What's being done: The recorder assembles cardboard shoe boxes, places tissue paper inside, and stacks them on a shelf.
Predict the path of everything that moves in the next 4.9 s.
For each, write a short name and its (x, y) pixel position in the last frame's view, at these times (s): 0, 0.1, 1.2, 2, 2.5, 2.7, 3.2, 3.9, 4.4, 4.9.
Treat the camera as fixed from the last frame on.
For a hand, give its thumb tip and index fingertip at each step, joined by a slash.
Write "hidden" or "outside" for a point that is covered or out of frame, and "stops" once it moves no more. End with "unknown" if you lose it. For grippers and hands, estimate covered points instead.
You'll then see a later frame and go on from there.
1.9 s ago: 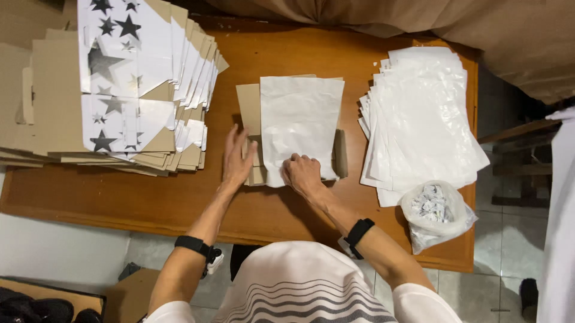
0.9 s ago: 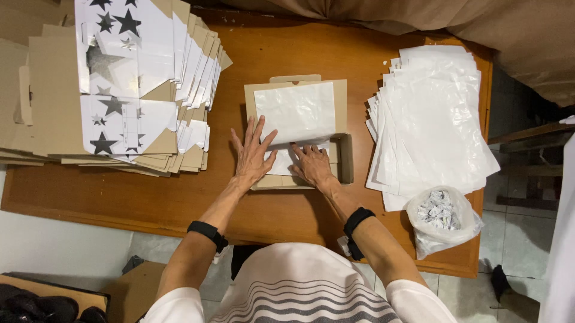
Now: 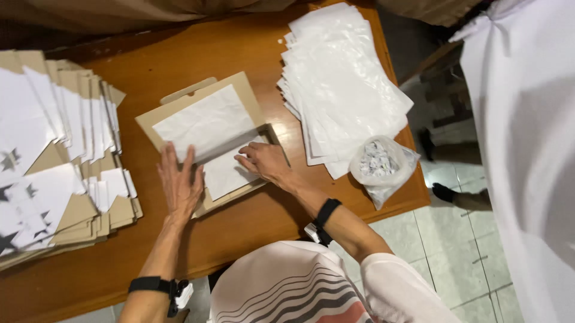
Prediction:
white tissue paper sheet: (218, 142) (217, 140) (223, 151) (216, 157) (227, 169) (232, 173) (232, 177) stops
small white silica gel packet: hidden hidden (279, 149) (215, 181) (215, 181) hidden hidden hidden hidden hidden
left hand: (202, 169)/(193, 147) (202, 170)/(187, 145) (208, 158)/(175, 128) (189, 163)/(150, 141) (195, 176)/(178, 157) (201, 201)/(211, 187) (220, 191)/(226, 183) (177, 187)/(165, 177) (189, 197)/(190, 187) (198, 212)/(189, 189)
right hand: (241, 160)/(245, 153) (262, 145)/(266, 147) (281, 150)/(281, 143) (242, 140)/(245, 111) (259, 160)/(249, 152) (273, 165)/(262, 167) (238, 181)/(247, 182) (274, 151)/(273, 134) (282, 164)/(273, 151) (276, 177)/(275, 153)

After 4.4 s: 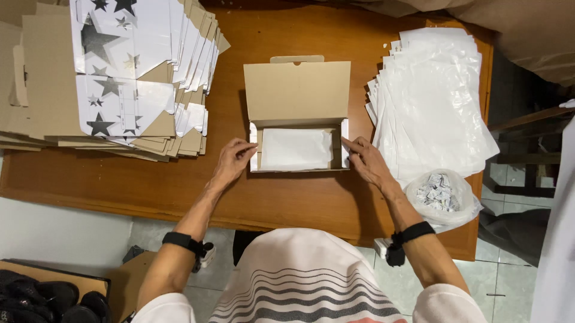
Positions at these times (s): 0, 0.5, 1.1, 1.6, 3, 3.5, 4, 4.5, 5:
star-patterned shoe box: (298, 126) (299, 126) (299, 136) (301, 149) (301, 152) (301, 151) (288, 130) (321, 55) (348, 34)
star-patterned shoe box: (105, 61) (105, 61) (105, 61) (105, 61) (105, 61) (105, 61) (105, 61) (121, 58) (127, 59)
left hand: (254, 152)/(257, 144) (260, 168)/(257, 145) (257, 166)/(252, 145) (263, 178)/(273, 153) (280, 180)/(288, 165) (292, 180)/(290, 163) (255, 145)/(253, 128) (134, 108)/(85, 102) (122, 104)/(107, 103)
right hand: (350, 154)/(345, 139) (340, 164)/(346, 142) (346, 134)/(347, 116) (321, 174)/(321, 149) (314, 183)/(297, 175) (306, 180)/(302, 172) (314, 171)/(305, 147) (295, 112)/(311, 81) (315, 87)/(333, 56)

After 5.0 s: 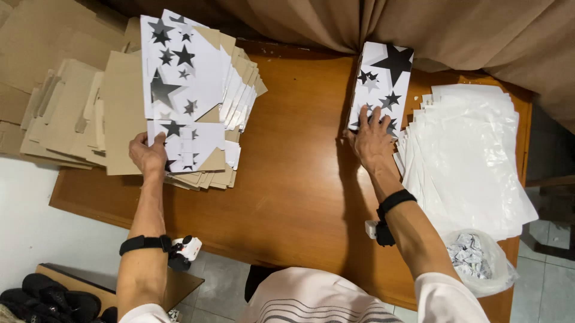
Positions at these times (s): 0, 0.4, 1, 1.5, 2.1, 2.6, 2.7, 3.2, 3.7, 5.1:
star-patterned shoe box: (175, 99) (192, 95) (280, 162) (307, 199) (312, 201) (318, 202) (321, 203) (318, 197) (324, 199) (318, 205)
left hand: (164, 136)/(151, 135) (175, 129)/(168, 121) (209, 165)/(211, 148) (253, 181)/(259, 178) (251, 179)/(260, 162) (269, 183)/(272, 165) (273, 190)/(275, 168) (289, 192)/(275, 165) (300, 202)/(280, 166) (284, 191)/(268, 169)
right hand: (344, 134)/(364, 107) (307, 150)/(306, 129) (308, 195)/(316, 177) (316, 224)/(321, 213) (317, 210)/(327, 208) (313, 222)/(322, 181) (313, 223)/(323, 179) (365, 218)/(363, 204) (348, 209)/(379, 178) (349, 200)/(369, 177)

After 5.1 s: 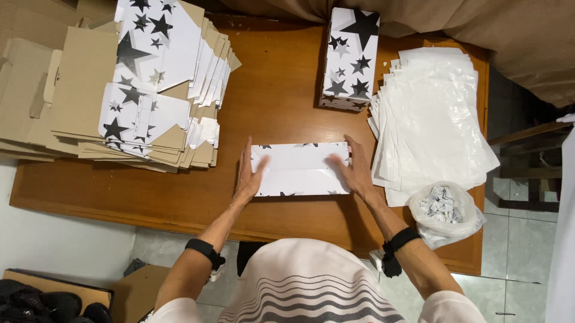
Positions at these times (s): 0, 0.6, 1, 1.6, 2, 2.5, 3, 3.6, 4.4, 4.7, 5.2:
star-patterned shoe box: (300, 169) (282, 162) (280, 159) (298, 157) (300, 151) (302, 147) stops
white tissue paper sheet: hidden hidden hidden hidden (443, 117) (443, 117) (443, 117) (447, 111) (349, 122) (306, 135) (307, 140)
left hand: (266, 158)/(248, 138) (214, 154)/(225, 156) (225, 156)/(226, 146) (255, 160)/(250, 138) (253, 158)/(254, 140) (255, 156)/(252, 139) (276, 164)/(272, 144) (282, 171)/(275, 144) (280, 156)/(276, 139) (275, 146)/(273, 129) (281, 153)/(282, 137)
right hand: (329, 160)/(347, 138) (349, 146)/(337, 151) (343, 144)/(334, 134) (344, 137)/(344, 140) (342, 140)/(351, 141) (351, 167)/(353, 158) (331, 193)/(329, 179) (416, 148)/(428, 136) (330, 145)/(333, 146) (283, 155)/(292, 161) (298, 181)/(300, 169)

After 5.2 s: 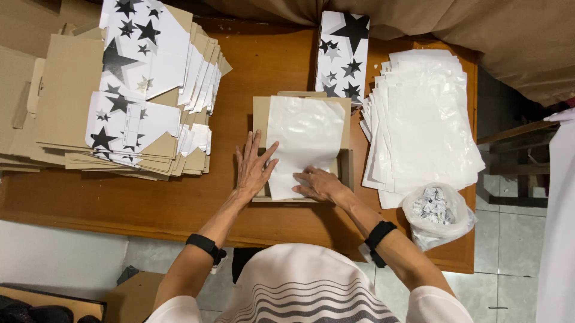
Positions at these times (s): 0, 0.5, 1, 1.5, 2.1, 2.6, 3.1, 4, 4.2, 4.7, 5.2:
small white silica gel packet: hidden hidden hidden hidden hidden hidden hidden (399, 168) (337, 166) (302, 169) (302, 169)
left hand: (278, 161)/(278, 144) (278, 163)/(280, 145) (275, 162)/(276, 141) (274, 163)/(283, 144) (281, 162)/(289, 138) (276, 158)/(292, 139) (280, 161)/(290, 137) (269, 153)/(263, 123) (268, 149)/(260, 122) (271, 144)/(260, 120) (270, 143)/(268, 140)
right hand: (296, 188)/(297, 175) (305, 163)/(303, 148) (315, 159)/(312, 143) (286, 185)/(275, 166) (301, 194)/(294, 165) (285, 199)/(270, 180) (311, 184)/(309, 174) (402, 170)/(403, 164) (346, 167)/(345, 160) (334, 134)/(346, 118) (335, 136)/(337, 133)

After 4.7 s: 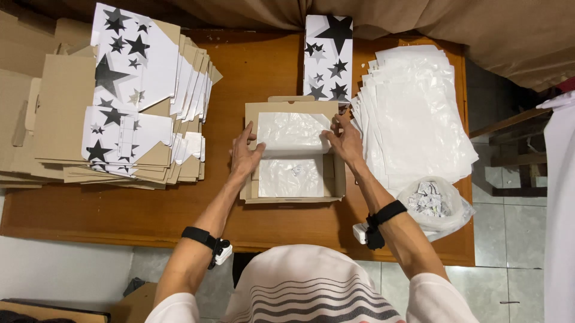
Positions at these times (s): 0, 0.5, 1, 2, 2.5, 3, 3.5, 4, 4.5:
white tissue paper sheet: (292, 154) (291, 156) (295, 170) (292, 171) (297, 175) stops
left hand: (263, 146)/(251, 123) (262, 145)/(260, 142) (261, 179)/(264, 171) (258, 174)/(265, 167) (272, 180)/(284, 174) (286, 181)/(283, 177) (269, 168)/(272, 163) (247, 172)/(249, 164) (252, 176)/(253, 167)
right hand: (325, 133)/(336, 117) (325, 134)/(327, 131) (326, 182)/(320, 171) (327, 176)/(330, 173) (318, 191)/(310, 183) (303, 181)/(301, 185) (326, 163)/(321, 157) (343, 172)/(341, 159) (342, 179)/(338, 171)

